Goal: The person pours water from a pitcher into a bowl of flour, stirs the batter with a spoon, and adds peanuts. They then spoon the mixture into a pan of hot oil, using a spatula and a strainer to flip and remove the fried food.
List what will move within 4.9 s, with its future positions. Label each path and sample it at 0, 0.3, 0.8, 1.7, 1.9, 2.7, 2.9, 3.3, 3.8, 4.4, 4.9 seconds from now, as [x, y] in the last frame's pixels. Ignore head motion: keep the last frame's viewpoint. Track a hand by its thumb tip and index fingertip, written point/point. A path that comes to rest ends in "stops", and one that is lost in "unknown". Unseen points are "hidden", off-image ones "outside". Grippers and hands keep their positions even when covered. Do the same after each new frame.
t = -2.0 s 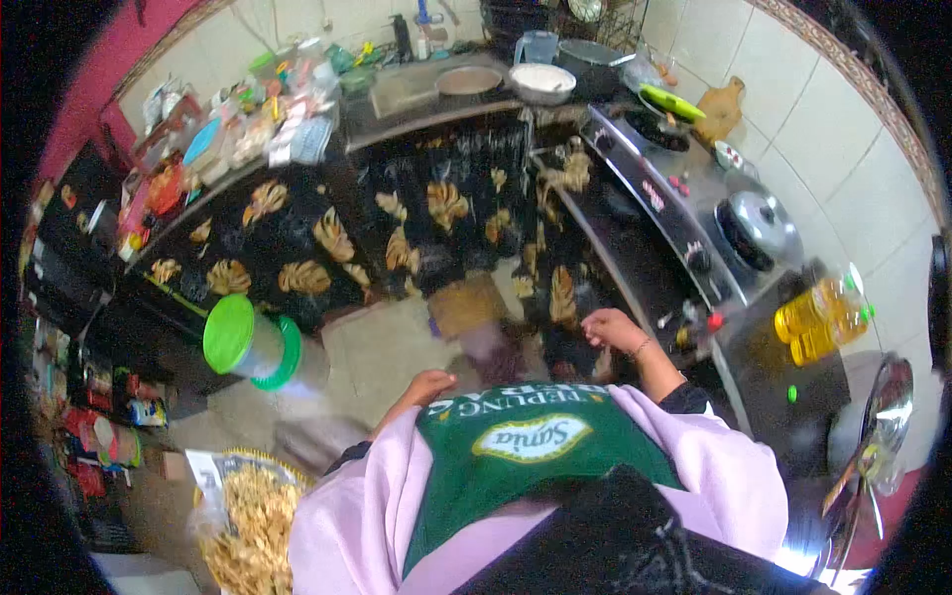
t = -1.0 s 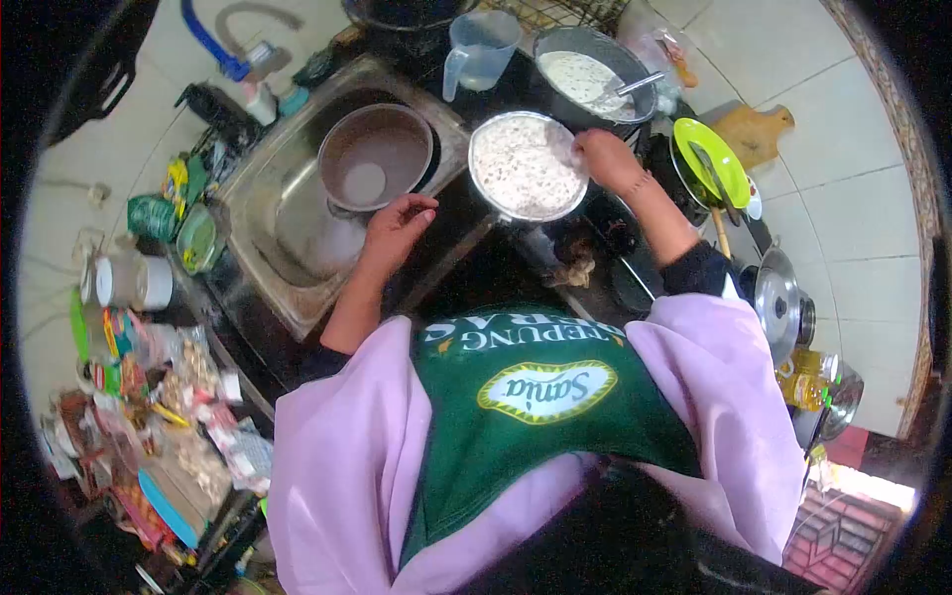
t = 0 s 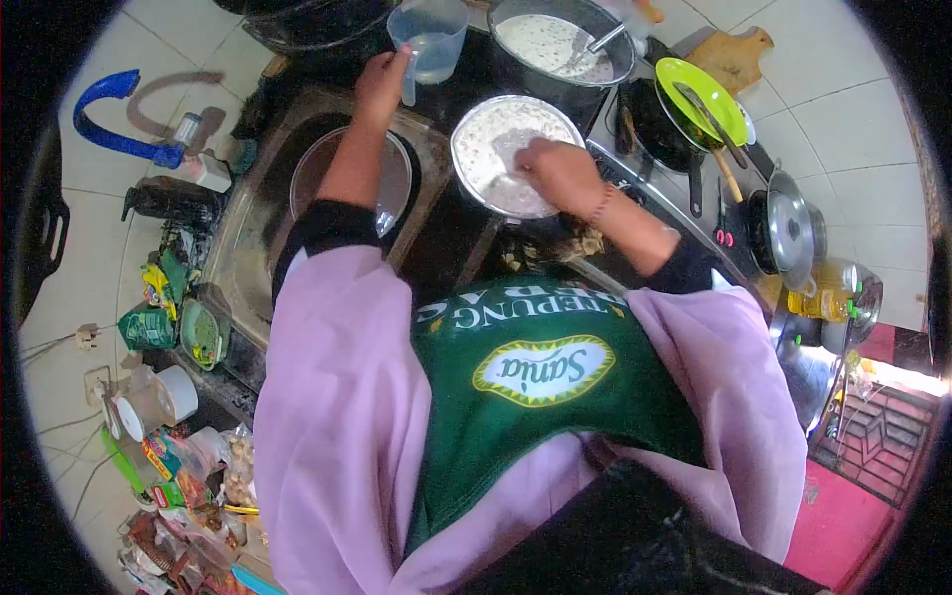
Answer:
metal bowl of batter: [516, 155] [516, 155] [516, 155] [516, 155] [516, 155] [516, 155] [516, 155] [516, 155] [516, 155] [516, 155] [523, 181]
clear plastic pitcher: [427, 39] [421, 50] [387, 105] [420, 166] [430, 166] [466, 182] [468, 182] [456, 164] [470, 104] stops
metal spoon: [509, 174] [566, 143] [513, 152] [562, 197] [522, 170] [592, 192] [593, 192] [585, 200] [597, 184] [578, 146] [566, 230]
left hand: [415, 52]/[399, 60] [403, 54]/[403, 55] [347, 102]/[349, 121] [396, 167]/[373, 178] [413, 164]/[382, 162] [473, 182]/[433, 170] [472, 182]/[433, 170] [429, 157]/[405, 163] [439, 108]/[442, 121] [530, 233]/[530, 234] [521, 239]/[531, 224]
right hand: [535, 166]/[530, 162] [584, 141]/[580, 138] [525, 153]/[525, 147] [575, 197]/[576, 196] [538, 169]/[538, 168] [616, 190]/[613, 189] [618, 192]/[615, 191] [601, 211]/[604, 210] [614, 196]/[615, 197] [596, 156]/[592, 152] [586, 240]/[585, 238]

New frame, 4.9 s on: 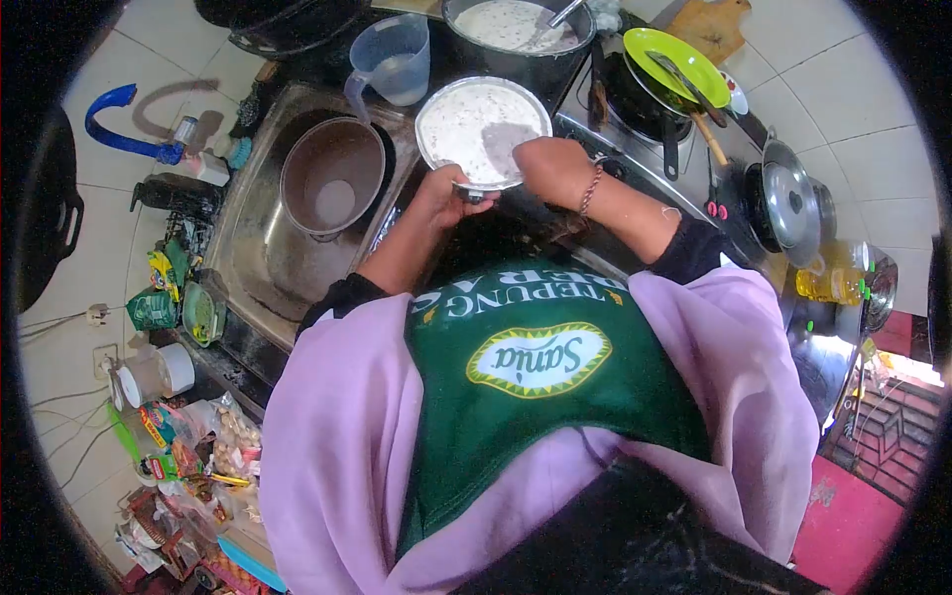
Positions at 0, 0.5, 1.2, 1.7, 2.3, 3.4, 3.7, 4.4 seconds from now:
metal bowl of batter: [482, 134] [546, 181] [530, 182] [572, 185] [651, 197] [770, 134] [772, 128] [776, 122]
metal spoon: [510, 161] [549, 212] [540, 218] [605, 180] [641, 198] [774, 144] [779, 140] [776, 152]
left hand: [469, 177]/[485, 169] [513, 225]/[520, 217] [472, 211]/[487, 215] [515, 212]/[530, 221] [598, 209]/[606, 221] [749, 134]/[747, 146] [752, 127]/[750, 137] [758, 123]/[756, 131]
right hand: [532, 168]/[533, 169] [575, 209]/[572, 207] [559, 225]/[556, 225] [613, 193]/[615, 191] [652, 204]/[652, 207] [778, 152]/[777, 152] [786, 147]/[784, 145] [775, 156]/[774, 156]

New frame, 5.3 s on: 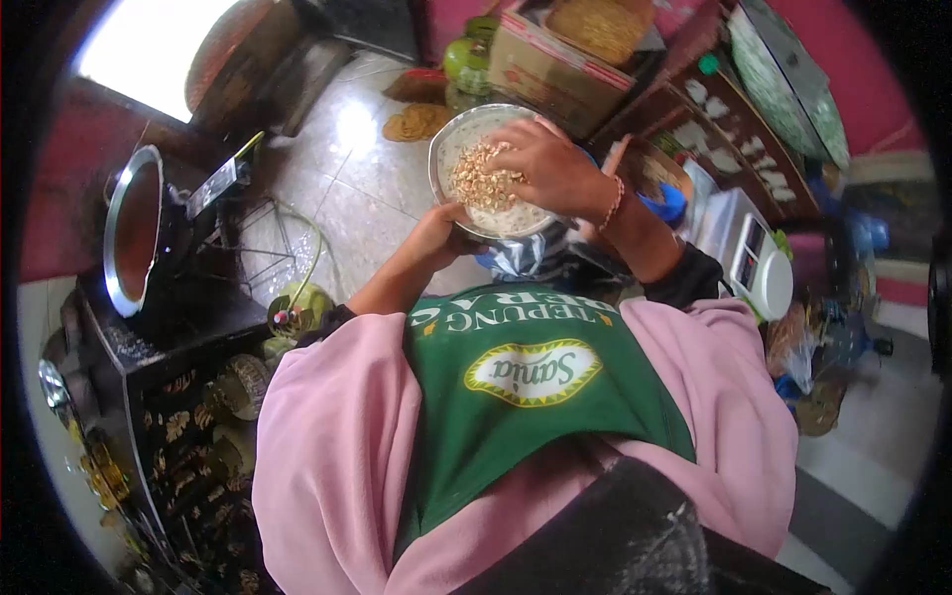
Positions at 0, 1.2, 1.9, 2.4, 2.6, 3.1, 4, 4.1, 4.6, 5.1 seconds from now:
metal bowl of batter: [498, 171] [176, 155] [130, 192] [116, 227] [109, 236] [109, 239] stops
metal spoon: hidden [178, 124] [104, 188] [107, 195] [101, 210] [89, 211] [102, 209] [95, 218] [90, 219] [86, 227]
left hand: [471, 213]/[490, 204] [179, 191]/[192, 176] [142, 209]/[151, 198] [127, 239]/[134, 230] [120, 242]/[127, 233] stops
right hand: [514, 182]/[496, 159] [181, 112]/[182, 114] [101, 171]/[105, 171] [102, 175]/[101, 176] [93, 190]/[97, 189] [81, 195]/[84, 195] [94, 199]/[98, 198] [87, 207]/[92, 207] [86, 204]/[88, 205] [83, 208]/[83, 209]

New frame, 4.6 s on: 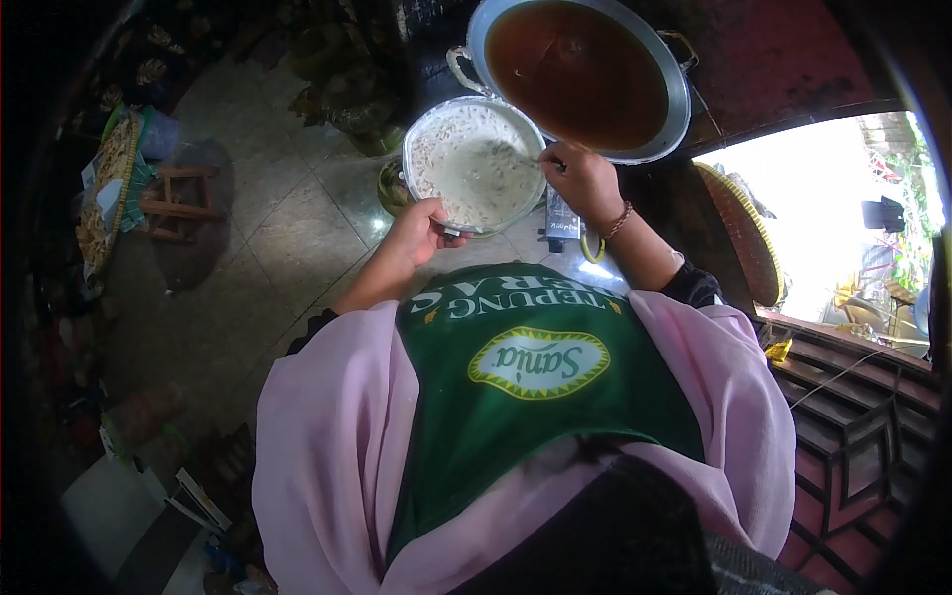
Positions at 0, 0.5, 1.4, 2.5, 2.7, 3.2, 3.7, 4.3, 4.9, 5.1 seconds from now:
metal bowl of batter: [474, 165] [478, 164] [476, 158] [475, 144] [477, 145] [481, 151] [485, 149] [482, 151] [485, 143] [484, 143]
metal spoon: [524, 161] [522, 144] [518, 132] [628, 160] [604, 143] [538, 142] [542, 131] [553, 126] [668, 160] [664, 153]
left hand: [442, 210]/[459, 202] [447, 208]/[464, 204] [450, 207]/[464, 198] [459, 201]/[474, 190] [457, 201]/[473, 190] [452, 200]/[469, 194] [459, 198]/[475, 192] [459, 200]/[474, 193] [471, 201]/[485, 190] [470, 201]/[483, 191]
right hand: [548, 167]/[547, 162] [554, 149]/[554, 146] [548, 128]/[549, 126] [661, 176]/[659, 176] [634, 155]/[631, 157] [569, 140]/[564, 138] [565, 137]/[564, 134] [598, 133]/[598, 131] [698, 171]/[695, 168] [694, 162]/[692, 159]

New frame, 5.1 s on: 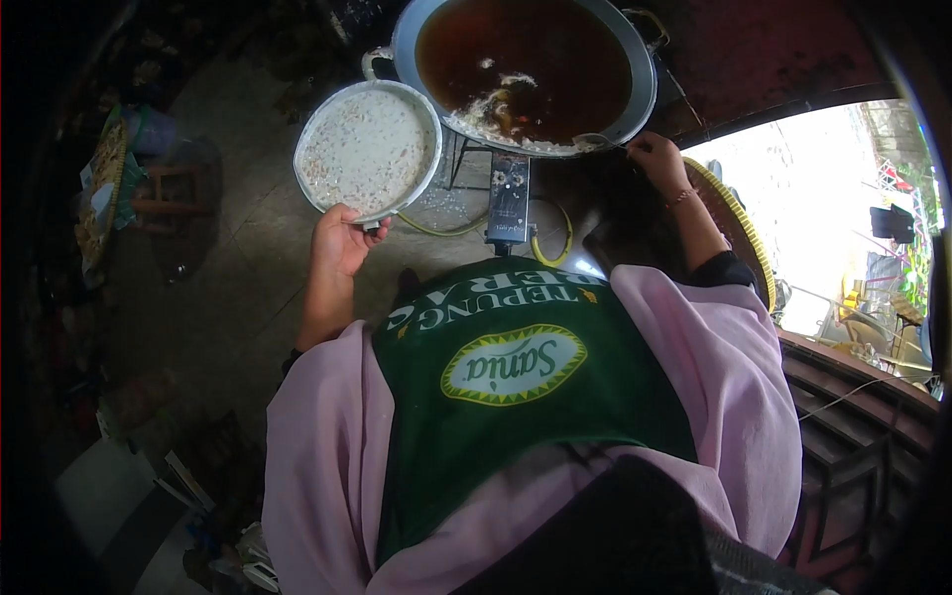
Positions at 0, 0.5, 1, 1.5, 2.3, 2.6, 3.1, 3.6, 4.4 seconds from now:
metal bowl of batter: [367, 150] [360, 152] [345, 143] [320, 134] [298, 125] [303, 128] [264, 143] [283, 142] [266, 144]
metal spoon: [597, 141] [415, 120] [395, 119] [423, 99] [402, 75] [315, 134] [273, 129] [367, 96] [552, 115]
left hand: [351, 209]/[373, 197] [333, 205]/[356, 195] [312, 190]/[337, 185] [291, 181]/[316, 172] [266, 173]/[292, 163] [264, 180]/[297, 168] [233, 201]/[272, 187] [263, 199]/[295, 180] [239, 205]/[275, 188]
right hand: [632, 150]/[632, 147] [457, 121]/[459, 118] [412, 123]/[419, 119] [459, 110]/[463, 111] [429, 99]/[435, 100] [350, 140]/[358, 133] [295, 149]/[307, 144] [406, 142]/[431, 132] [579, 169]/[585, 170]

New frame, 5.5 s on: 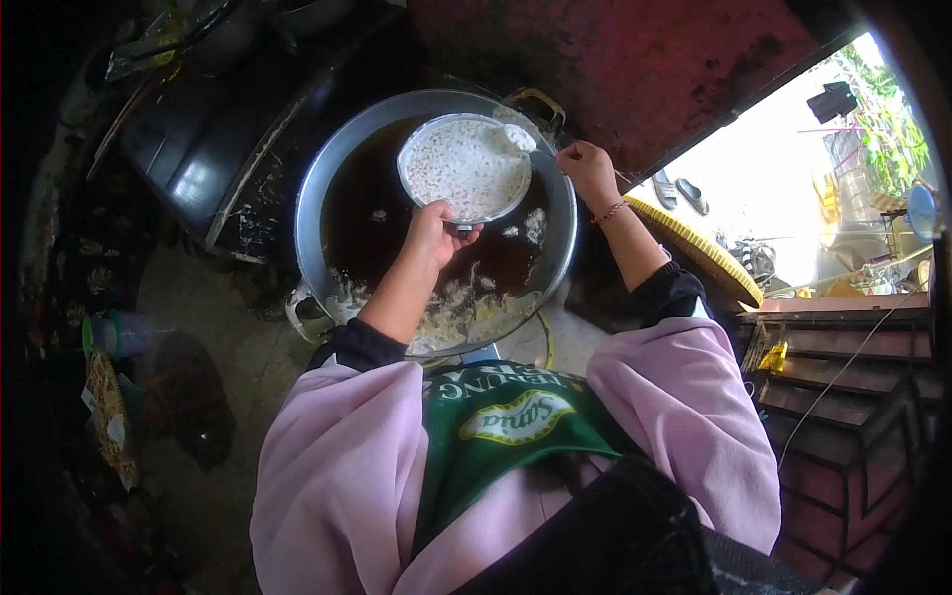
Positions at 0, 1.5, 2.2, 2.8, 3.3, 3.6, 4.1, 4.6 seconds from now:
metal spoon: [525, 140] [536, 150] [588, 210] [545, 150] [523, 177] [570, 205] [583, 232] [501, 160]
right hand: [560, 158]/[562, 158] [558, 158]/[560, 159] [603, 228]/[603, 232] [584, 161]/[586, 160] [561, 186]/[563, 189] [584, 229]/[581, 231] [602, 245]/[600, 248] [545, 161]/[545, 161]

